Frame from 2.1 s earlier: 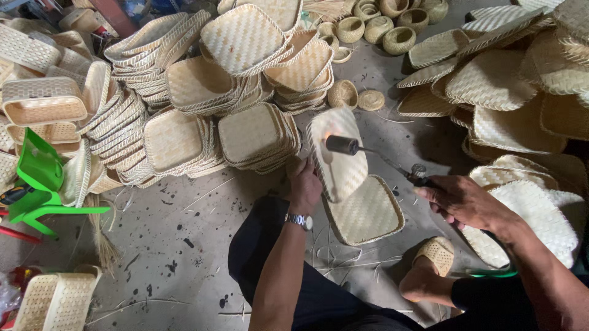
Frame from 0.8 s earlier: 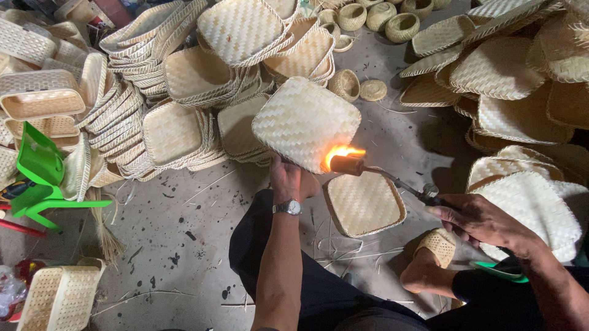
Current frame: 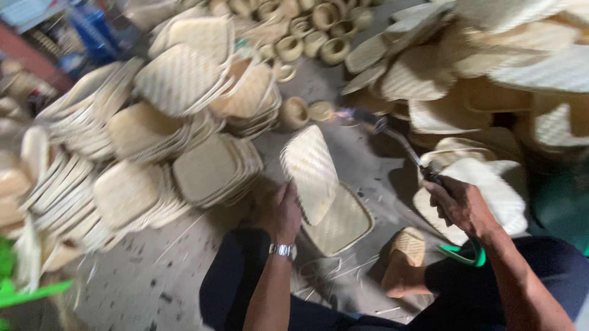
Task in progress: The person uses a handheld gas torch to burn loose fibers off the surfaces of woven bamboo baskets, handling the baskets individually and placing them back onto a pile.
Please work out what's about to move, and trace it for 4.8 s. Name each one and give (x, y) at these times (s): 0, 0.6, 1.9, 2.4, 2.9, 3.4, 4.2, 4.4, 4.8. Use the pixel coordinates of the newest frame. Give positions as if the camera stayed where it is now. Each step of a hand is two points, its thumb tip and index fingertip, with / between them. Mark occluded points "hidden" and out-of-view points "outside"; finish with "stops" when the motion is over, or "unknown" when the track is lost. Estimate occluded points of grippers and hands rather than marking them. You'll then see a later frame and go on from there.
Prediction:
handheld gas torch with green hose: (405, 145) (572, 149) (499, 131) (420, 169) (372, 184) (386, 172) (388, 160) (390, 159) (394, 155)
square woven bamboo tray: (310, 174) outside (354, 111) stops
square woven bamboo tray: (341, 222) (341, 222) (334, 212) (307, 148) (282, 126) (281, 126) (289, 144) (291, 149) (297, 155)
left hand: (292, 184)/(301, 184) (401, 120)/(390, 98) (317, 235)/(316, 235) (299, 191)/(299, 189) (277, 174)/(277, 168) (261, 170)/(261, 163) (254, 169)/(257, 164) (256, 172)/(258, 167) (260, 175)/(262, 175)
right hand: (429, 187)/(431, 197) (551, 197)/(533, 212) (490, 188)/(481, 199) (436, 211)/(429, 202) (402, 216)/(398, 216) (424, 206)/(416, 203) (422, 192)/(415, 190) (420, 189)/(418, 190) (417, 182)/(416, 185)

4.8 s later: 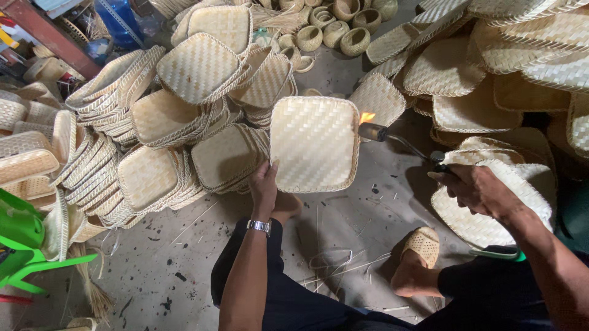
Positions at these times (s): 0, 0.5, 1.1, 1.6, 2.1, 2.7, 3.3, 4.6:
handheld gas torch with green hose: (415, 150) (417, 147) (379, 144) (438, 137) (436, 131) (428, 134) (382, 166) (380, 178)
square woven bamboo tray: (315, 144) (321, 153) (341, 170) (343, 160) (369, 181) (389, 223) (335, 160) (290, 133)
left hand: (276, 163)/(278, 162) (283, 166)/(284, 165) (304, 170)/(303, 172) (306, 193)/(311, 189) (345, 221)/(347, 222) (331, 212)/(338, 214) (302, 183)/(310, 187) (261, 169)/(268, 165)
right hand: (439, 179)/(437, 183) (439, 170)/(445, 181) (411, 168)/(420, 180) (431, 178)/(437, 193) (427, 183)/(431, 184) (437, 184)/(441, 184) (404, 206)/(400, 194) (409, 206)/(409, 200)

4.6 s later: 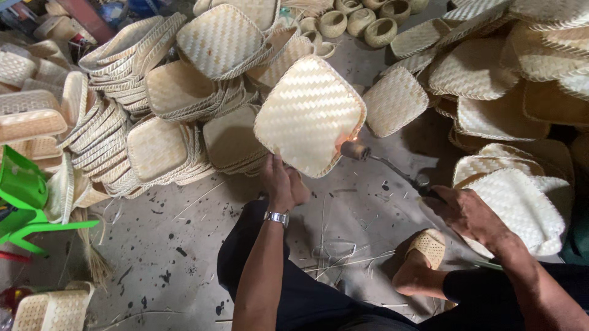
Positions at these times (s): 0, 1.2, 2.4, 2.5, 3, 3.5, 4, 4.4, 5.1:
handheld gas torch with green hose: (399, 172) (423, 155) (434, 121) (435, 125) (418, 151) (387, 166) (413, 176) (381, 177) (385, 170)
square woven bamboo tray: (310, 116) (320, 136) (366, 176) (378, 187) (382, 196) (363, 191) (341, 202) (328, 167) (332, 159)
left hand: (277, 151)/(284, 147) (279, 146)/(281, 149) (321, 162)/(323, 162) (331, 166)/(334, 164) (338, 165)/(337, 149) (381, 203)/(380, 199) (331, 196)/(331, 195) (306, 169)/(307, 168) (297, 164)/(303, 167)
right hand: (427, 203)/(426, 197) (450, 189)/(444, 188) (456, 162)/(449, 158) (451, 169)/(448, 166) (423, 205)/(432, 188) (388, 217)/(400, 212) (428, 210)/(425, 225) (407, 207)/(405, 221) (411, 207)/(403, 204)

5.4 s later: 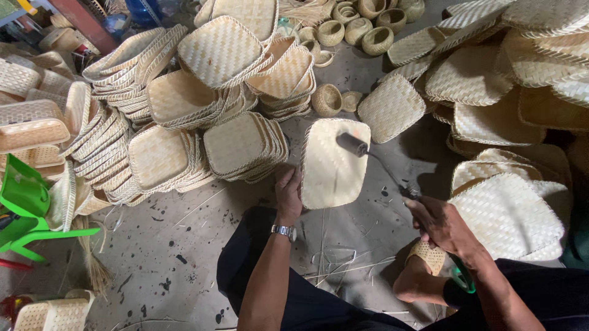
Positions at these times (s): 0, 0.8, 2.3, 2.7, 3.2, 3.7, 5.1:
handheld gas torch with green hose: (389, 175) (375, 185) (394, 170) (374, 177) (423, 130) (397, 177) (499, 150)
square woven bamboo tray: (335, 163) (331, 154) (321, 144) (328, 143) (328, 146) (303, 126) hidden
left hand: (298, 171)/(304, 169) (301, 170)/(304, 162) (282, 165)/(287, 155) (293, 163)/(299, 158) (280, 163)/(286, 156) (278, 155)/(282, 147) (413, 253)/(412, 255)
right hand: (408, 205)/(412, 221) (401, 206)/(406, 223) (429, 196)/(430, 196) (413, 204)/(410, 199) (457, 161)/(446, 157) (435, 211)/(437, 213) (475, 196)/(473, 208)

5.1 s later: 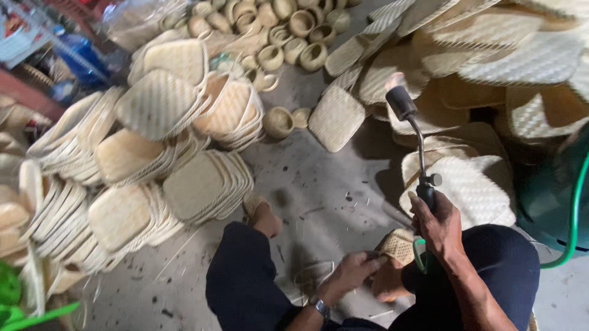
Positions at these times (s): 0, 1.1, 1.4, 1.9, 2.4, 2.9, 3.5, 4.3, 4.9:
handheld gas torch with green hose: (421, 152) (383, 171) (393, 154) (369, 125) (350, 101) (335, 82) (331, 84) (274, 118) (260, 157)
square woven bamboo tray: (336, 119) (336, 119) (336, 119) (336, 119) (336, 119) (336, 119) (336, 119) (336, 119) (350, 126)
left hand: (380, 262)/(382, 264) (281, 265)/(279, 246) (215, 314)/(214, 306) outside (237, 237)/(235, 235) (244, 222)/(242, 222) (233, 241)/(233, 239) (275, 158)/(284, 150) (279, 172)/(286, 175)
right hand: (413, 198)/(416, 209) (382, 219)/(387, 218) (396, 214)/(399, 213) unknown

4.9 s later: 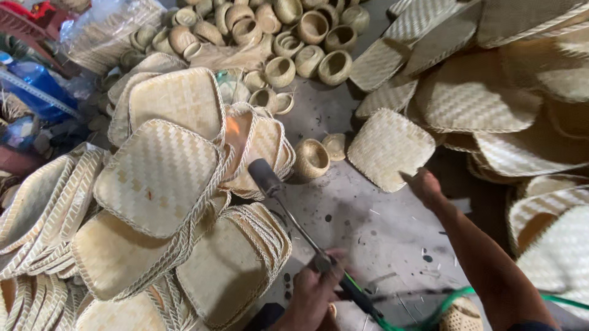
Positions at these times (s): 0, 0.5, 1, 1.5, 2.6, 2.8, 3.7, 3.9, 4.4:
handheld gas torch with green hose: (304, 234) (321, 246) (338, 235) (358, 218) (435, 182) (420, 196) outside outside (430, 232)
square woven bamboo tray: (391, 150) (382, 156) (402, 83) hidden hidden hidden hidden hidden hidden
square woven bamboo tray: (155, 177) (155, 177) (155, 177) (155, 177) (146, 202) (153, 209) (354, 241) (361, 288) (309, 178)
left hand: (342, 263)/(345, 256) (349, 286)/(359, 283) (377, 287)/(375, 274) (394, 263)/(397, 257) (161, 238)/(161, 244) (164, 243)/(169, 243) (340, 270)/(335, 271) (350, 298)/(346, 293) (260, 206)/(261, 199)
right hand: (398, 176)/(411, 178) (390, 178)/(391, 176) (415, 100)/(417, 99) (408, 303)/(388, 258) (457, 251)/(467, 256) (445, 255)/(458, 270) (585, 251)/(572, 268) (587, 260)/(577, 280) (470, 285)/(467, 270)

